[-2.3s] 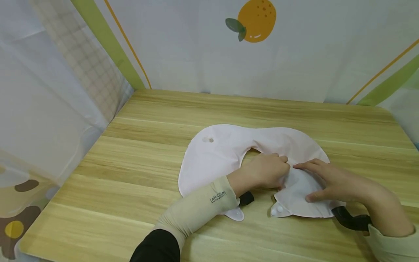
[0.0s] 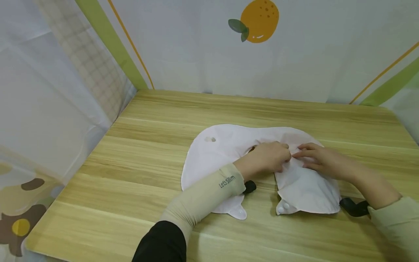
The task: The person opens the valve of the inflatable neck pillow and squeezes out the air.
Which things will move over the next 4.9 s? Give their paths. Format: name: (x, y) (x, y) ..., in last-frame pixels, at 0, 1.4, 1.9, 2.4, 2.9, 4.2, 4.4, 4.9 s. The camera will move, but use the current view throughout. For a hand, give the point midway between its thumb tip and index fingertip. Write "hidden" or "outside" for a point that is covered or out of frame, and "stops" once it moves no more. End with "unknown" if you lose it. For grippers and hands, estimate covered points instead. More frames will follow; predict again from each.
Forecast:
left hand: (281, 167) (272, 160) (282, 159) (274, 158) (270, 155) (263, 152) (264, 151) (278, 154)
right hand: (296, 162) (297, 160) (292, 158) (291, 156) (294, 155) (306, 159) (309, 160) (292, 162)

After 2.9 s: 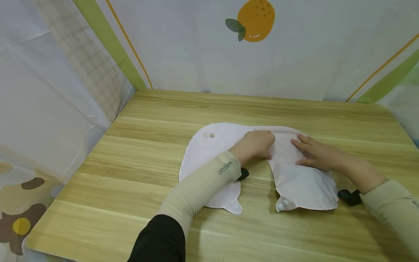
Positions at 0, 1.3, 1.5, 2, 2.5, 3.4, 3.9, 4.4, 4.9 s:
left hand: (267, 153) (261, 150) (262, 149) (276, 151) (270, 147) (264, 146) (263, 144) (261, 144) (258, 143)
right hand: (292, 152) (303, 156) (306, 157) (289, 159) (285, 156) (286, 155) (279, 154) stops

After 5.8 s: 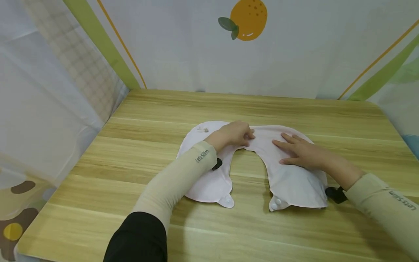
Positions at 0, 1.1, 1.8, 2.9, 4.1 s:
left hand: (249, 142) (241, 142) (235, 141) (228, 139) (219, 137)

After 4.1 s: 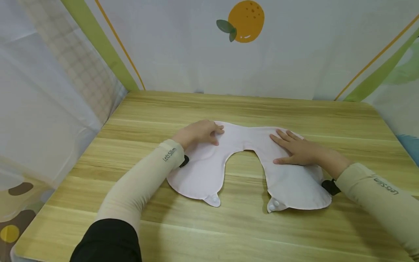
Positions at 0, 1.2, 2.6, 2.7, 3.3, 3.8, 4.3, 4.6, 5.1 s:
left hand: (218, 138) (206, 134) (196, 137) (195, 138) (187, 145) (189, 181) (189, 188) stops
right hand: (270, 148) (269, 147) (224, 143) (225, 143) (214, 157) (209, 185) (209, 194) (207, 190) (206, 184)

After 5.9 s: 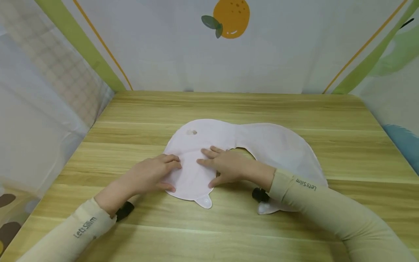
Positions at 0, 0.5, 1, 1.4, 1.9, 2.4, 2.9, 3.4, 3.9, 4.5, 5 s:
left hand: (175, 180) (187, 180) (182, 182) (181, 177) (177, 173) (176, 167) (179, 167) (179, 166) (180, 164) (180, 160) (183, 153)

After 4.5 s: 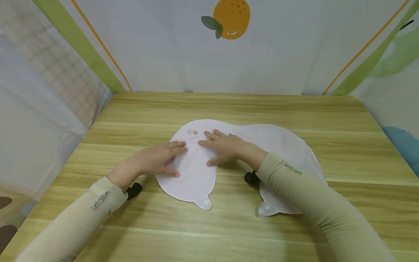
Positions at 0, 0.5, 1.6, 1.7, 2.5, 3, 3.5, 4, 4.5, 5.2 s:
left hand: (179, 161) (182, 154) (181, 149) (184, 149) (181, 148) (192, 131) (193, 136) (193, 140) (194, 141) (199, 137)
right hand: (199, 153) (198, 152) (200, 144) (198, 145) unknown

